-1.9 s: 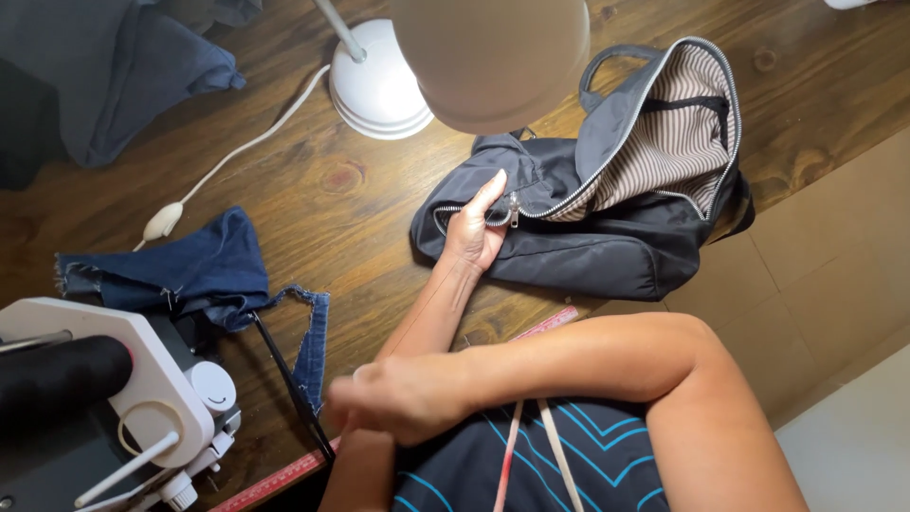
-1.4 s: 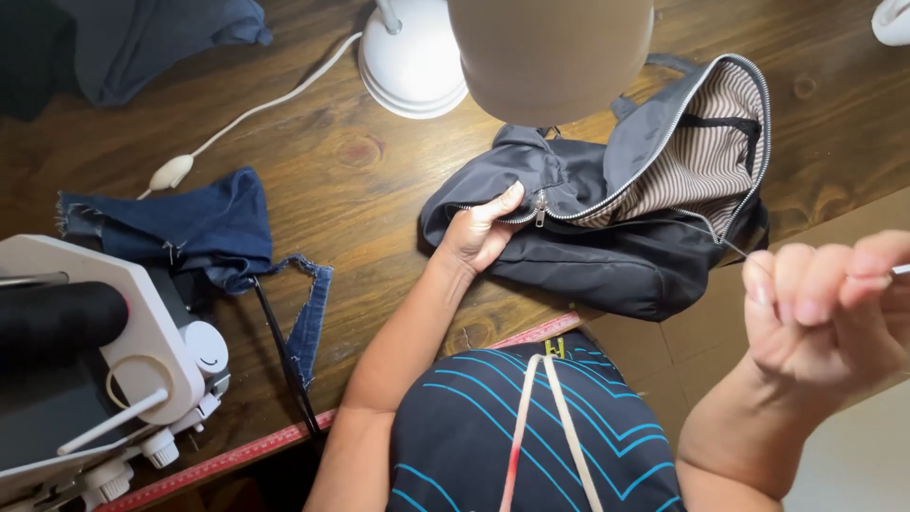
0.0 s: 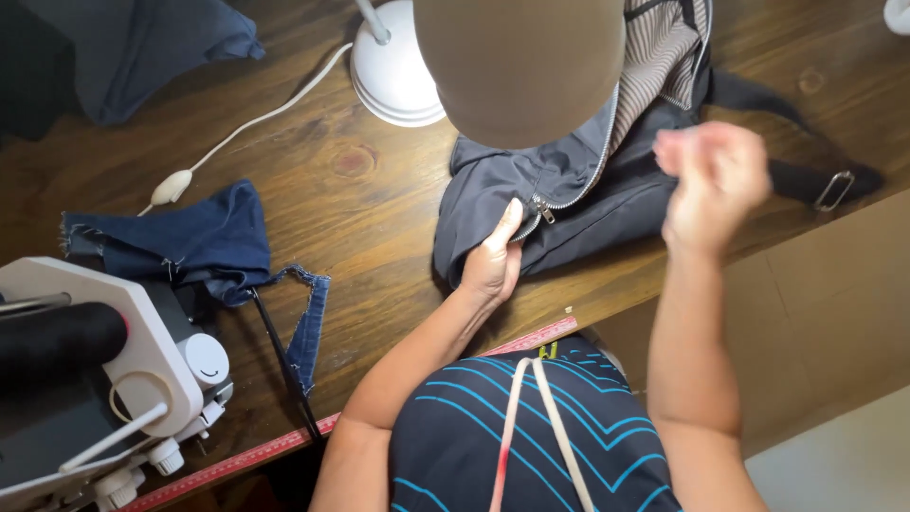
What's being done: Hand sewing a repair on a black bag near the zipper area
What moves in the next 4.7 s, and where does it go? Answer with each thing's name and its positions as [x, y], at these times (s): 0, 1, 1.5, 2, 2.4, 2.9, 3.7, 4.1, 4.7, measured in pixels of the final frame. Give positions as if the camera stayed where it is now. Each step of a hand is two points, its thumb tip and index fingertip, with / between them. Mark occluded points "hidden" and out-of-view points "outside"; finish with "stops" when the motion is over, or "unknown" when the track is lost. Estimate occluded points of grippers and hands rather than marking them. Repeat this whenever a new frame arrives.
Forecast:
sewing needle with dark thread: hidden hidden [560, 262] [562, 262] [532, 255] [537, 258] [542, 257] [546, 255] [550, 257]
left hand: [521, 203]/[518, 184] [514, 200]/[525, 187] [524, 217]/[535, 213] [524, 280]/[534, 273] [527, 277]/[534, 273] [524, 281]/[531, 275] [537, 283]/[543, 276] [545, 280]/[551, 273] [543, 287]/[547, 279]
right hand: [674, 131]/[681, 136] [639, 420]/[646, 432] [566, 258]/[580, 238] [549, 281]/[546, 269] [530, 277]/[523, 273] [540, 277]/[532, 275] [542, 279]/[534, 277] [541, 278]/[533, 276] [549, 282]/[542, 279]

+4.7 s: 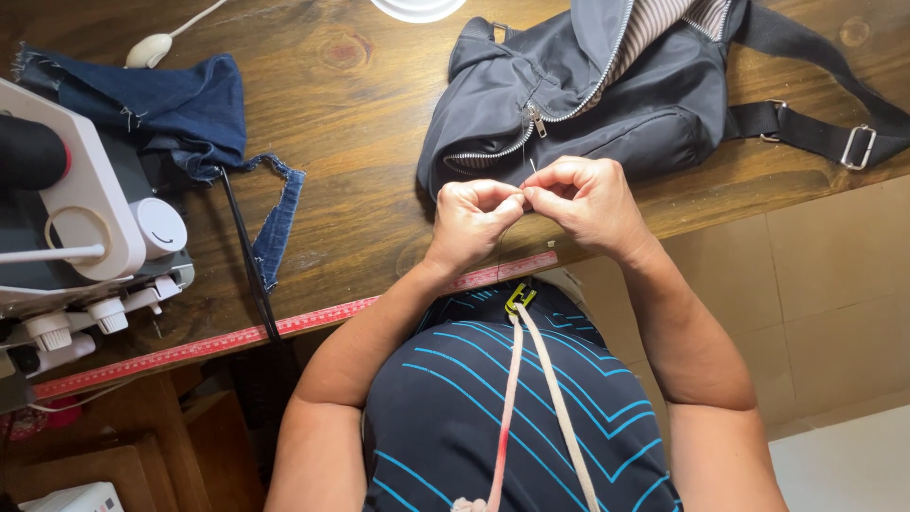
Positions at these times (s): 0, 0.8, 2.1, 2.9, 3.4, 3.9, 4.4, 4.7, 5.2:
sewing needle with dark thread: [533, 166] [535, 169] [539, 172] [538, 171] [549, 174] [558, 176] [598, 213] [562, 232] [558, 224]
left hand: [522, 201]/[528, 192] [522, 197]/[527, 193] [529, 196]/[537, 194] [519, 197]/[528, 196] [517, 198]/[527, 194] [500, 209]/[519, 214] [547, 257]/[555, 250] [545, 242]/[556, 232] [533, 238]/[550, 223]
right hand: [528, 192]/[521, 187] [529, 194]/[530, 196] [535, 195]/[535, 197] [533, 193]/[531, 195] [545, 195]/[545, 196] [555, 195]/[549, 192] [597, 213]/[616, 212] [560, 244]/[573, 235] [561, 226]/[566, 229]

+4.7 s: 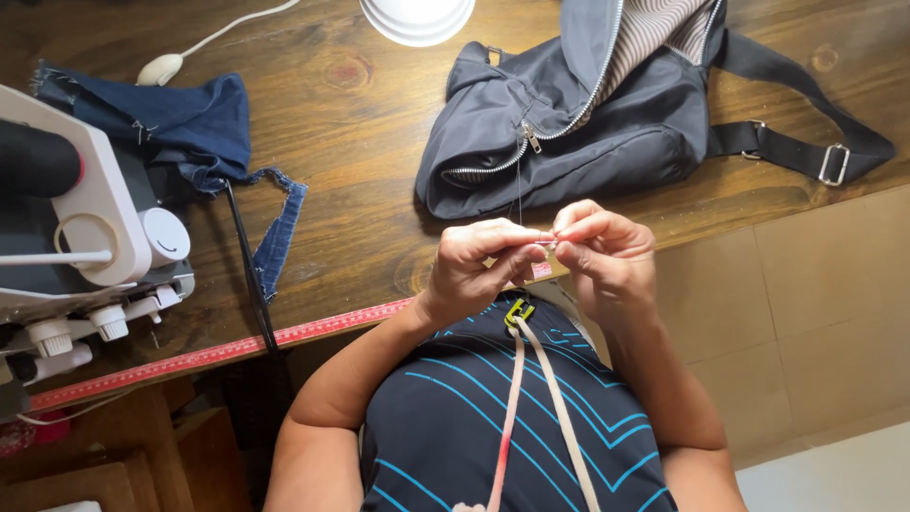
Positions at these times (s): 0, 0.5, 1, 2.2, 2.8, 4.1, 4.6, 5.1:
sewing needle with dark thread: [555, 239] [550, 230] [547, 229] [537, 233] [570, 205] [513, 180] [504, 172] [497, 166]
left hand: [538, 247]/[549, 237] [526, 244]/[543, 230] [525, 243]/[540, 227] [524, 242]/[534, 233] [493, 193]/[507, 189] [509, 118]/[514, 115] [508, 118]/[516, 112] [505, 123]/[527, 163]
right hand: [552, 252]/[565, 243] [553, 232]/[558, 235] [551, 228]/[555, 238] [533, 241]/[547, 235] [611, 229]/[626, 241] [517, 188]/[518, 187] [567, 126]/[574, 125] [510, 154]/[512, 156]

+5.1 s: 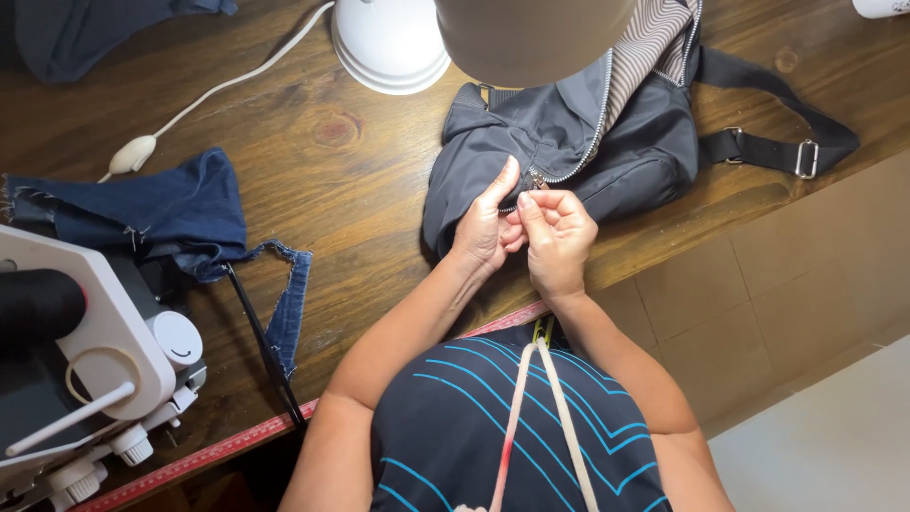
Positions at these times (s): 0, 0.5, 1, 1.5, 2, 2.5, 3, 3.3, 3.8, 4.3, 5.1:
black backpack with striped lining: [582, 137] [584, 136] [590, 136] [600, 135] [604, 135] [598, 137] [602, 135] [603, 135] [621, 133] [597, 155] [597, 150]
sewing needle with dark thread: [512, 209] [508, 206] [519, 192] [523, 186] [527, 184] [535, 178] [539, 173] [540, 164] [531, 158] hidden hidden
left hand: [512, 164]/[536, 197] [509, 169]/[541, 202] [516, 170]/[528, 194] [516, 169]/[521, 206] [517, 168]/[521, 205] [513, 176]/[523, 200] [512, 167]/[518, 162] [516, 165]/[525, 160] [522, 171]/[521, 165] [506, 187]/[502, 182] [519, 201]/[511, 187]
right hand: [525, 196]/[524, 197] [518, 196]/[518, 198] [513, 194]/[514, 196] [519, 195]/[523, 196] [516, 193]/[522, 192] [509, 189]/[516, 187] [523, 196]/[537, 195] [522, 186]/[538, 185] [526, 165]/[530, 159] [704, 95]/[699, 104] [672, 98]/[674, 104]

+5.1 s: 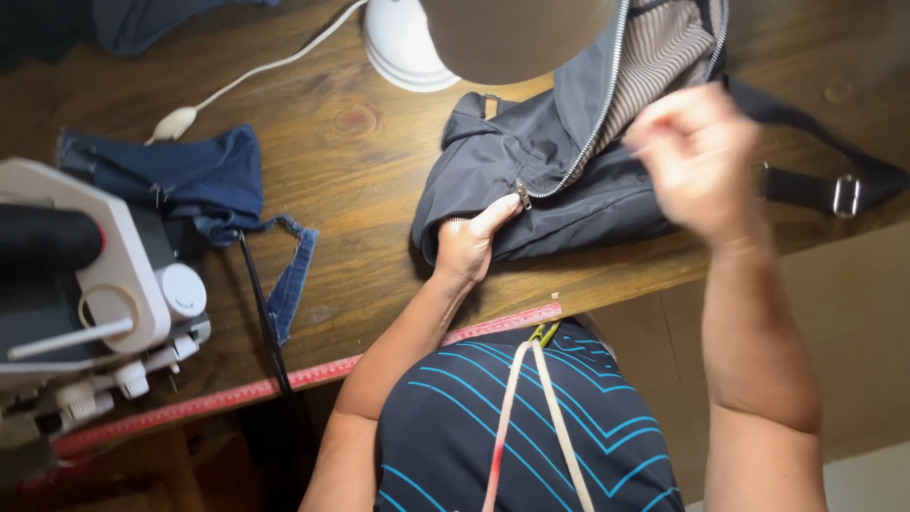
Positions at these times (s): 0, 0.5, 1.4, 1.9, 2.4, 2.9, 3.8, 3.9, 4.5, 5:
black backpack with striped lining: [583, 159] [591, 133] [597, 133] [599, 132] [598, 131] [596, 129] [596, 132] [597, 129] [590, 135] [589, 134]
left hand: [514, 205]/[510, 191] [493, 170]/[491, 174] [485, 168]/[473, 167] [485, 169]/[473, 169] [492, 173]/[475, 168] [502, 178]/[481, 167] [488, 173]/[466, 161] [492, 174]/[469, 161] [495, 181]/[474, 165] [501, 183]/[482, 165]
right hand: [663, 114]/[662, 120] [518, 148]/[518, 155] [519, 150]/[520, 154] [518, 154]/[520, 159] [515, 149]/[518, 156] [506, 152]/[511, 159] [508, 155]/[510, 155] [510, 157]/[511, 157] stops

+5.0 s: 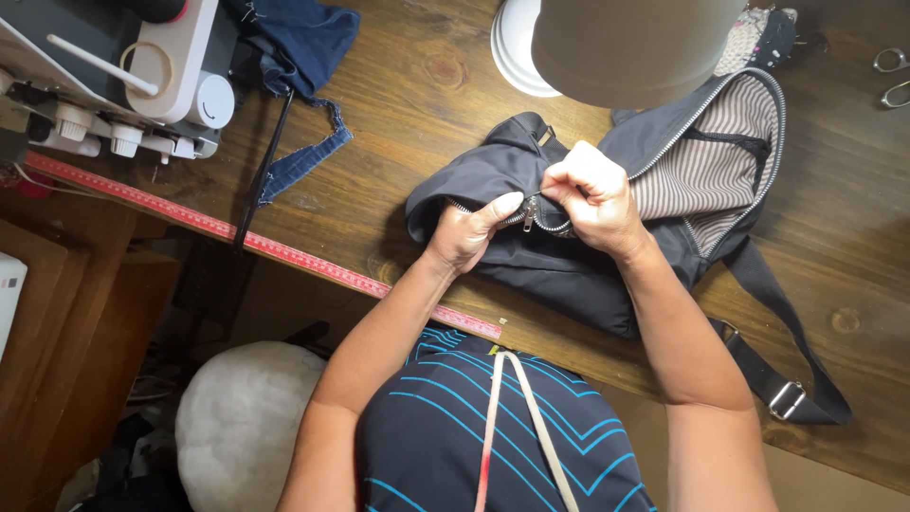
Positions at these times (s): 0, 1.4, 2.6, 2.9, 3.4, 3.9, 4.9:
black backpack with striped lining: [614, 208] [613, 215] [615, 212] [632, 222] [634, 220] [643, 219] [618, 237]
sewing needle with dark thread: [537, 193] [536, 191] [550, 197] [562, 193] [564, 190] hidden hidden
left hand: [518, 198]/[514, 174] [516, 197]/[512, 176] [553, 196]/[540, 196] [571, 192]/[542, 207] [555, 198]/[533, 203] [566, 203]/[540, 184] [537, 186]/[540, 179]
right hand: [539, 182]/[539, 185] [537, 180]/[542, 185] [554, 194]/[546, 198] [564, 197]/[564, 199] [568, 192]/[569, 188] [564, 199]/[564, 195] [510, 180]/[505, 170]

